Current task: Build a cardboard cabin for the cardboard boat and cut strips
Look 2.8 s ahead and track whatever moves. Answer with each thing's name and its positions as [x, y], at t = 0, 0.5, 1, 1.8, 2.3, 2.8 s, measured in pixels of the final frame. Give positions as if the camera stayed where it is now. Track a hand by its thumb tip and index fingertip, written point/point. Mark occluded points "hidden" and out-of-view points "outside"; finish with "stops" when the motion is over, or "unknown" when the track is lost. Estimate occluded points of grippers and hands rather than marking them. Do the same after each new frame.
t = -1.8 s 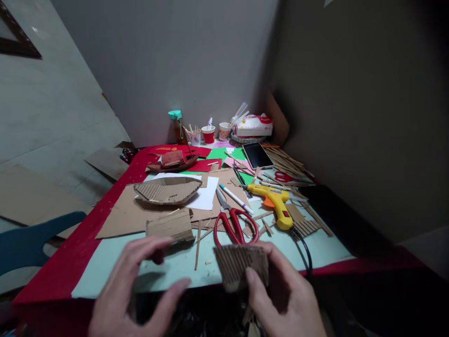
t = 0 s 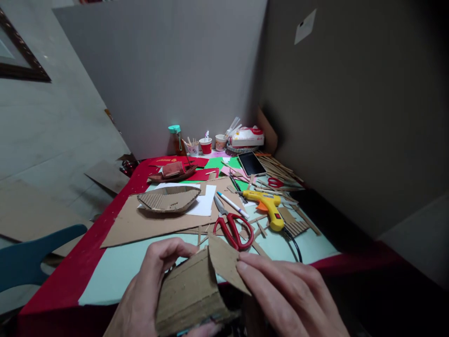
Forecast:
cardboard cabin with windows: hidden hidden hidden [198, 306] [209, 322] outside
small corrugated cardboard end panel: [227, 262] [235, 266] [242, 270] [232, 275] [231, 273] [242, 284]

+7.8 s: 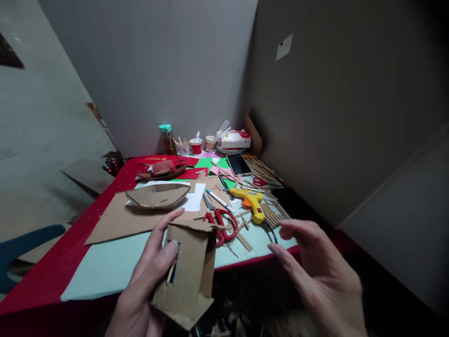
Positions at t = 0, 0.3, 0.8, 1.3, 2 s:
cardboard cabin with windows: [188, 271] [180, 271] [172, 257] [180, 273] [218, 265]
small corrugated cardboard end panel: [196, 225] [189, 226] [183, 218] [194, 231] [218, 218]
left hand: [180, 228]/[178, 209] [174, 230]/[175, 212] [158, 221]/[169, 208] [174, 230]/[175, 208] [155, 229]/[178, 216]
right hand: [275, 242]/[280, 227] [267, 251]/[254, 243] [257, 248]/[257, 234] [217, 264]/[221, 210] [217, 235]/[229, 200]

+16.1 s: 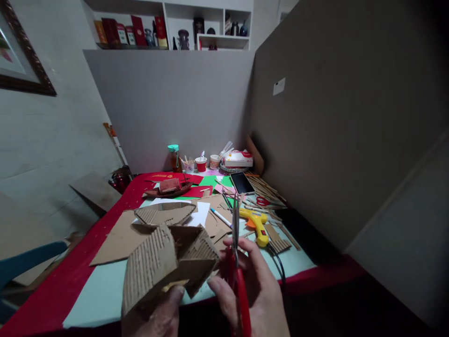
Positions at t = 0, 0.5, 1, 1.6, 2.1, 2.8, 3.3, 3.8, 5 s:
cardboard cabin with windows: [168, 267] [197, 272] [208, 271] [221, 282] [223, 288] [221, 288] [208, 290] [202, 299] [211, 298]
small corrugated cardboard end panel: [201, 257] hidden hidden hidden hidden hidden [217, 257] [213, 259] [221, 262]
large red-handled scissors: [238, 262] [243, 258] [241, 258] [250, 264] [243, 266] [236, 255] [287, 265] [265, 299] [270, 300]
right hand: [207, 273]/[225, 244] [223, 254]/[232, 238] [238, 271]/[235, 243] [240, 269]/[246, 240] [243, 273]/[244, 244] [243, 278]/[234, 237] [263, 266]/[265, 241] [268, 335]/[263, 301] [288, 315]/[262, 296]

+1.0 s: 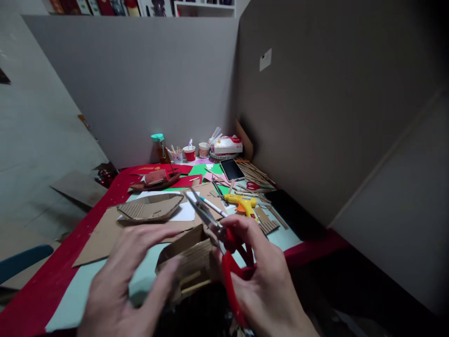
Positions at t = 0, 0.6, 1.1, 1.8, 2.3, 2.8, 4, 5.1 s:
cardboard cabin with windows: [189, 262] [204, 271] [206, 277] [204, 277] [189, 282] [183, 291] [192, 289] [186, 271]
small corrugated cardboard end panel: hidden hidden hidden hidden [200, 247] [195, 249] [204, 251] [196, 236]
large red-handled scissors: [224, 245] [234, 250] [226, 253] [220, 242] [270, 247] [249, 282] [254, 281] [243, 259]
left hand: [176, 251]/[176, 237] [212, 246]/[207, 260] [209, 249]/[211, 246] [201, 246]/[197, 236] [188, 242]/[183, 232] [180, 245]/[180, 235] [193, 247]/[192, 243] [186, 235]/[186, 229]
right hand: [223, 257]/[218, 230] [225, 255]/[229, 227] [228, 259]/[226, 231] [228, 263]/[217, 225] [246, 250]/[248, 225] [252, 315]/[246, 285] [273, 294]/[246, 279] [238, 274]/[241, 265]

